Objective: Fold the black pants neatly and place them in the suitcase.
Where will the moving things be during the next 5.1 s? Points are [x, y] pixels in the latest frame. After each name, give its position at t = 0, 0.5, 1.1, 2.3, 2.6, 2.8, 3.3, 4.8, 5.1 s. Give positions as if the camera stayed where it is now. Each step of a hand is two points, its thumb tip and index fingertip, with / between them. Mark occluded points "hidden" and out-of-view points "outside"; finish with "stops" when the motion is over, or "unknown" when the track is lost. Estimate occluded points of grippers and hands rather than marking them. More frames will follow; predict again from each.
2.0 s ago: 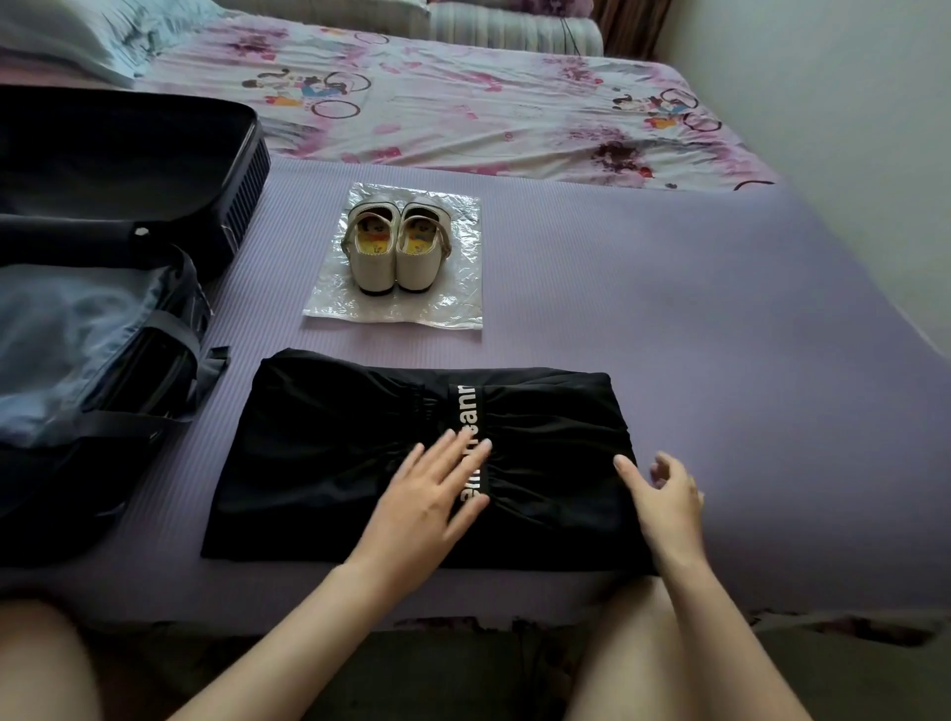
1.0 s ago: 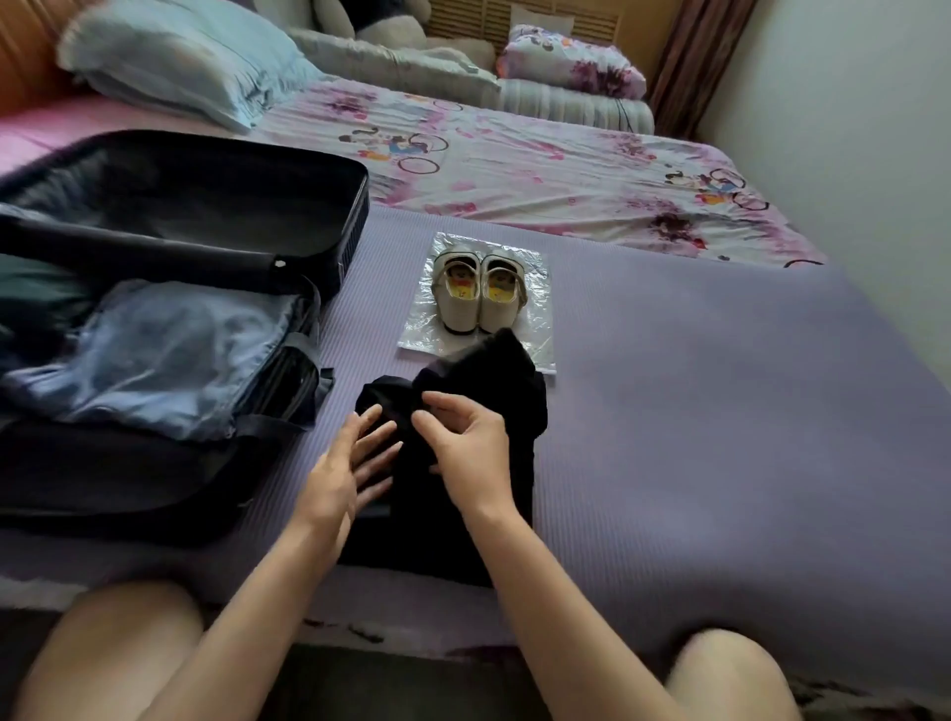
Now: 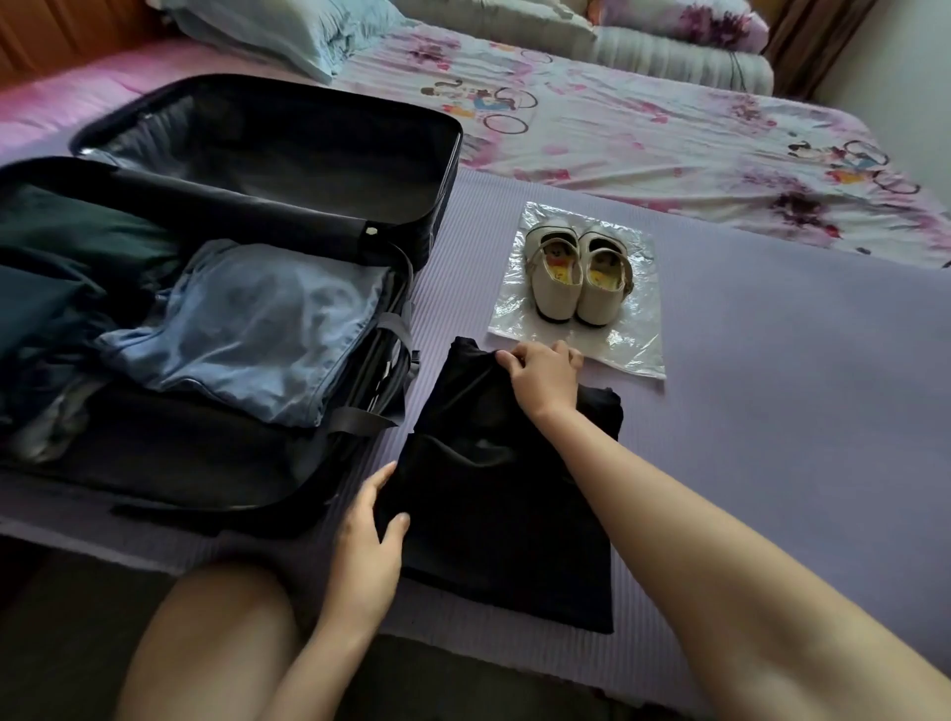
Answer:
black pants: [502, 491] [514, 483] [543, 480] [551, 480] [554, 483] [555, 484] [557, 480] [347, 282] [287, 312]
left hand: [402, 513]/[400, 460] [431, 469]/[408, 437] [484, 500]/[473, 472] [489, 344]/[474, 361] [540, 371]/[509, 364] [525, 453]/[495, 368] [471, 453]/[469, 371] [239, 251]/[227, 167] [190, 324]/[152, 269]
right hand: [505, 348]/[508, 358] [616, 458]/[644, 442] [619, 444]/[622, 415] [665, 440]/[679, 437] [661, 505]/[709, 482] [620, 524]/[698, 496] [629, 563]/[702, 528] [391, 324]/[427, 230] [280, 363]/[362, 297]

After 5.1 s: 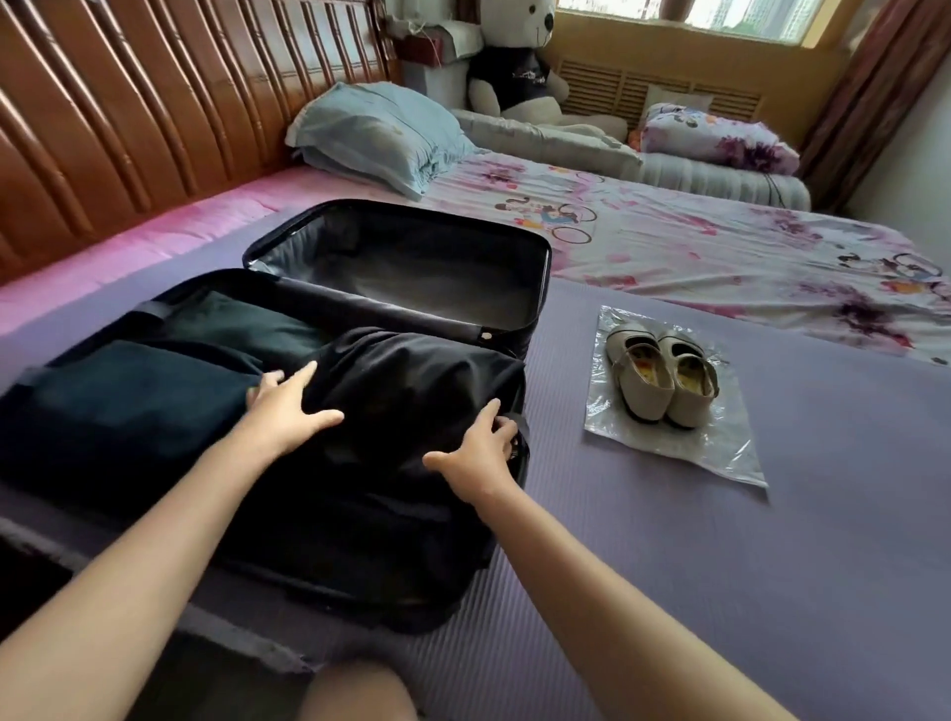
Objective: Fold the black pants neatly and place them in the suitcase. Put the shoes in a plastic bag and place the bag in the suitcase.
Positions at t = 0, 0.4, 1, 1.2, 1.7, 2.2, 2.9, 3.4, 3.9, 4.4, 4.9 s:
cream strap shoe: [640, 373] [640, 373] [640, 373] [640, 373] [640, 373] [640, 373] [669, 426] [662, 544] [662, 581] [657, 597] [657, 597]
cream strap shoe: [688, 381] [688, 381] [688, 381] [688, 381] [688, 381] [687, 383] [718, 443] [732, 577] [743, 618] stops
left hand: [341, 415]/[311, 365] [381, 429]/[363, 363] [387, 409]/[367, 356] [453, 391]/[446, 361] [624, 394]/[607, 383] [647, 374]/[612, 375] [668, 454]/[657, 436] [657, 595]/[639, 558] [654, 647]/[633, 600] [633, 585]/[618, 574] [613, 504]/[618, 488]
right hand: [426, 457]/[493, 398] [414, 474]/[454, 376] [424, 448]/[464, 374] [533, 400]/[555, 372] [720, 403]/[718, 415] [692, 392]/[693, 390] [730, 463]/[726, 458] [758, 630]/[753, 603] [768, 694]/[771, 651] [803, 610]/[789, 604] [717, 477]/[697, 448]

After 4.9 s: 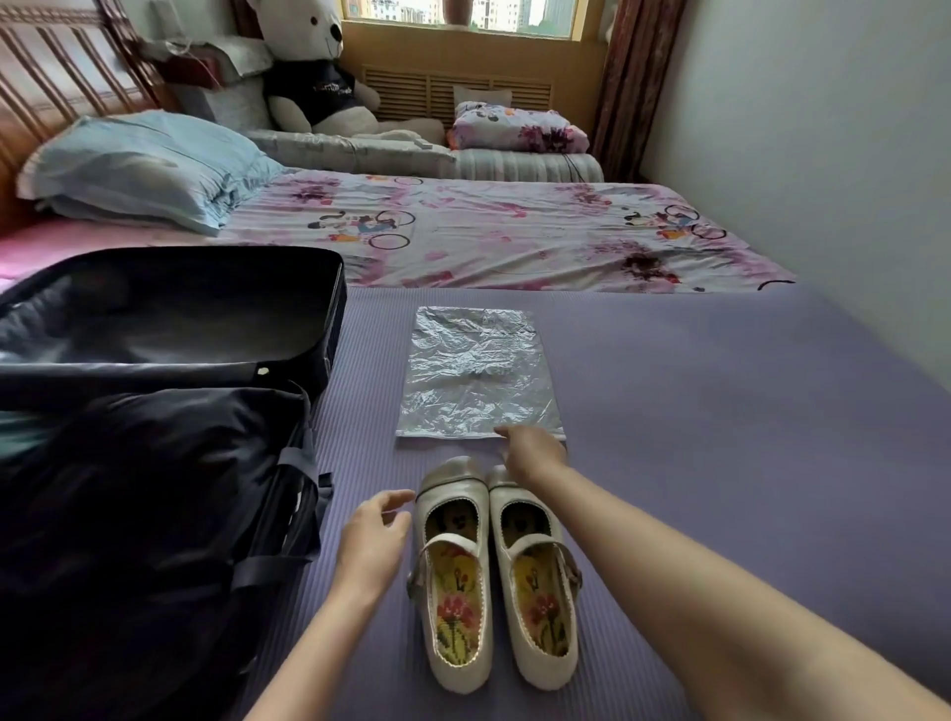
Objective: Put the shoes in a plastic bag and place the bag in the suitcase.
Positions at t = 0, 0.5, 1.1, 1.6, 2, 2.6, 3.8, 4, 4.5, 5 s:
cream strap shoe: [533, 577] [533, 577] [533, 577] [533, 577] [533, 577] [602, 581] [548, 524] [541, 511] [561, 439] [550, 435]
clear plastic zip bag: [478, 372] [478, 373] [469, 399] [476, 397] [494, 409] [502, 402] [515, 419] stops
left hand: [403, 507]/[410, 488] [404, 481]/[413, 464] [433, 444]/[390, 414] [437, 434]/[425, 414] [465, 438]/[439, 407] [474, 439]/[463, 412] [503, 472]/[504, 456] [507, 471]/[508, 455] [496, 477]/[501, 457] [485, 471]/[490, 451]
right hand: [509, 446]/[494, 423] [504, 436]/[496, 437] [502, 443]/[502, 444] [509, 401]/[515, 396] [557, 569]/[582, 559] [666, 603]/[628, 570] [537, 621]/[580, 553] [539, 571]/[563, 535] [591, 483]/[616, 480] [498, 562]/[514, 558]

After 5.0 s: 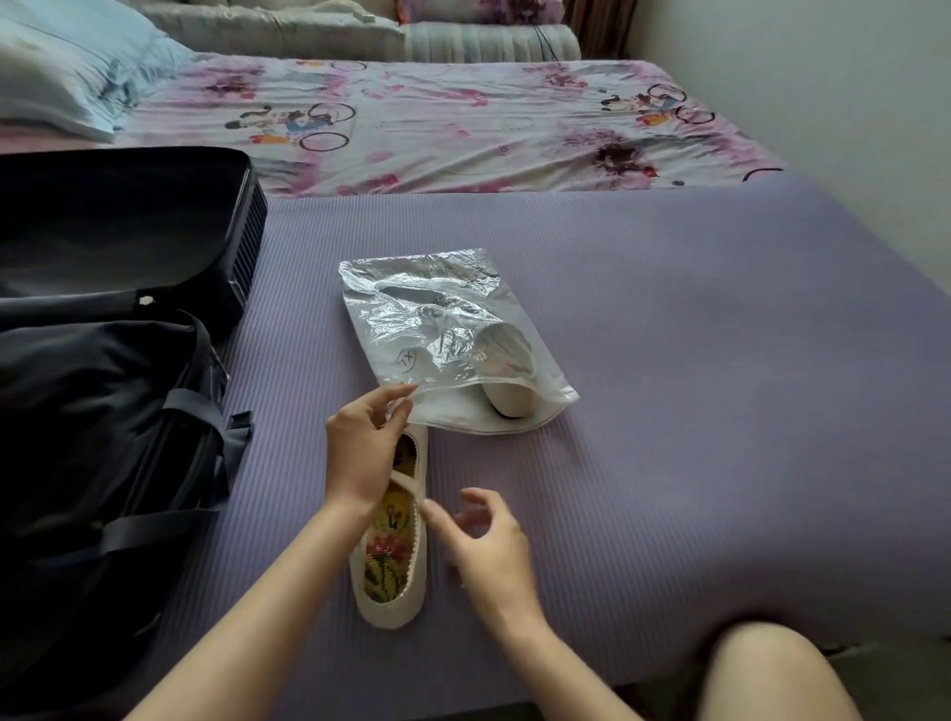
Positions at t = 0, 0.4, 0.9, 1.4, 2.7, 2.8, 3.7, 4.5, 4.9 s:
cream strap shoe: [392, 528] [439, 560] [483, 487] [453, 463] [411, 359] [411, 359] [378, 391] [379, 406] [387, 415]
cream strap shoe: [495, 360] [495, 360] [495, 360] [495, 360] [495, 360] [495, 360] [466, 406] [465, 431] [473, 432]
clear plastic zip bag: [449, 340] [449, 339] [450, 336] [446, 337] [444, 345] [446, 346] [426, 389] [432, 405] [437, 407]
left hand: [413, 403]/[417, 380] [403, 392]/[405, 374] [406, 408]/[408, 391] [403, 422]/[409, 403] [368, 421]/[363, 410] [368, 424]/[362, 427] [419, 524]/[430, 525] [453, 513]/[432, 504] [453, 506]/[436, 499]
right hand: [420, 504]/[449, 493] [497, 586]/[456, 550] [540, 518]/[501, 488] [454, 567]/[489, 495] [510, 461]/[515, 447] [547, 441]/[542, 438] [502, 494]/[502, 494] [502, 523]/[496, 533] [529, 519]/[523, 524]

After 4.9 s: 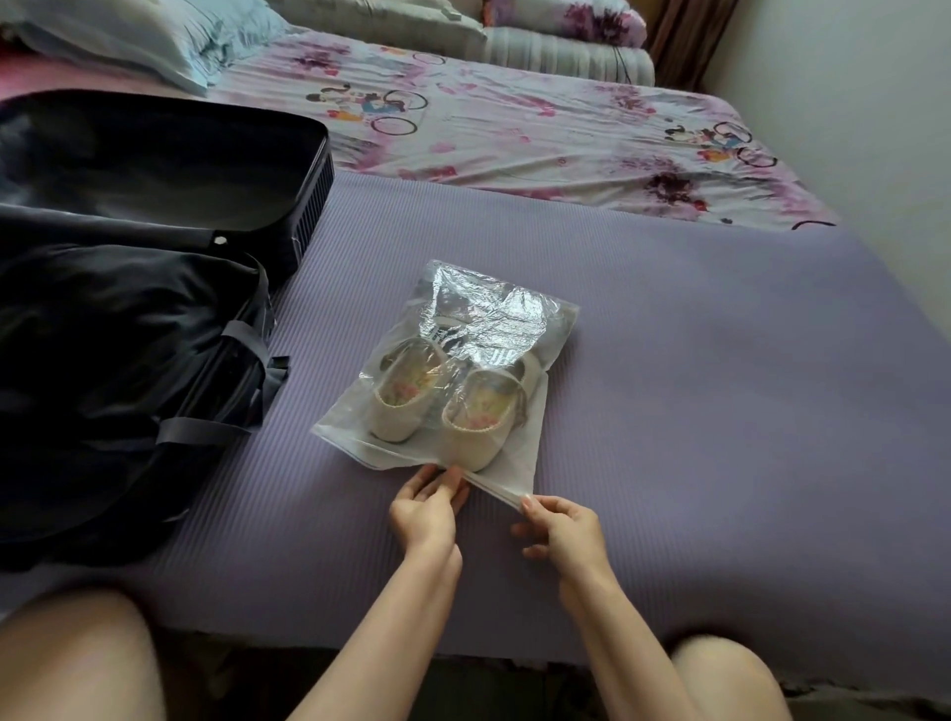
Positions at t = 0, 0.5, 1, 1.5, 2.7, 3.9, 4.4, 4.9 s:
cream strap shoe: [412, 381] [414, 382] [422, 386] [424, 388] [459, 430] [82, 359] [50, 438] [58, 460]
cream strap shoe: [486, 409] [490, 408] [498, 411] [499, 412] [532, 395] [69, 250] [8, 341] [32, 345]
clear plastic zip bag: [458, 381] [457, 378] [465, 377] [466, 377] [485, 401] outside outside outside
left hand: [456, 473]/[441, 464] [415, 450]/[408, 446] [377, 448]/[373, 442] [337, 444]/[331, 428] [416, 317]/[377, 294] outside outside outside
right hand: [522, 497]/[516, 500] [531, 496]/[524, 503] [547, 492]/[541, 498] [555, 490]/[548, 494] [528, 447]/[563, 440] [158, 290]/[155, 238] [46, 371]/[85, 274] outside

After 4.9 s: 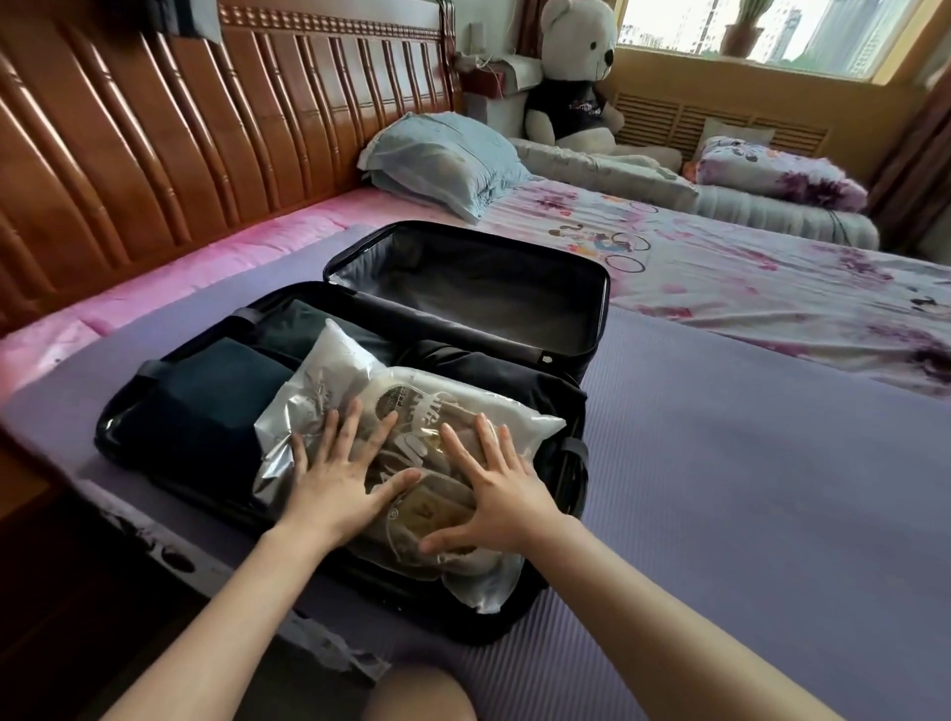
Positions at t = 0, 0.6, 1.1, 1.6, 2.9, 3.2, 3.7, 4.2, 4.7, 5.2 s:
cream strap shoe: [419, 520] [419, 517] [420, 520] [419, 519] [423, 523] [430, 518] [430, 518] [427, 518] [394, 505] [394, 505]
grey suitcase strap: [557, 538] [557, 538] [557, 538] [557, 538] [557, 538] [557, 538] [557, 538] [557, 538] [557, 538] [585, 547]
left hand: [412, 474]/[393, 405] [415, 475]/[396, 407] [417, 477]/[397, 410] [421, 478]/[395, 412] [437, 470]/[428, 415] [434, 472]/[428, 421] [435, 473]/[430, 424] [435, 472]/[430, 422] [535, 479]/[544, 440] [591, 541]/[594, 502]
right hand: [422, 544]/[445, 420] [422, 540]/[443, 423] [422, 538]/[442, 426] [421, 538]/[439, 429] [424, 541]/[442, 425] [424, 539]/[437, 434] [423, 541]/[437, 437] [420, 544]/[436, 431] [617, 515]/[602, 521] [595, 554]/[599, 532]

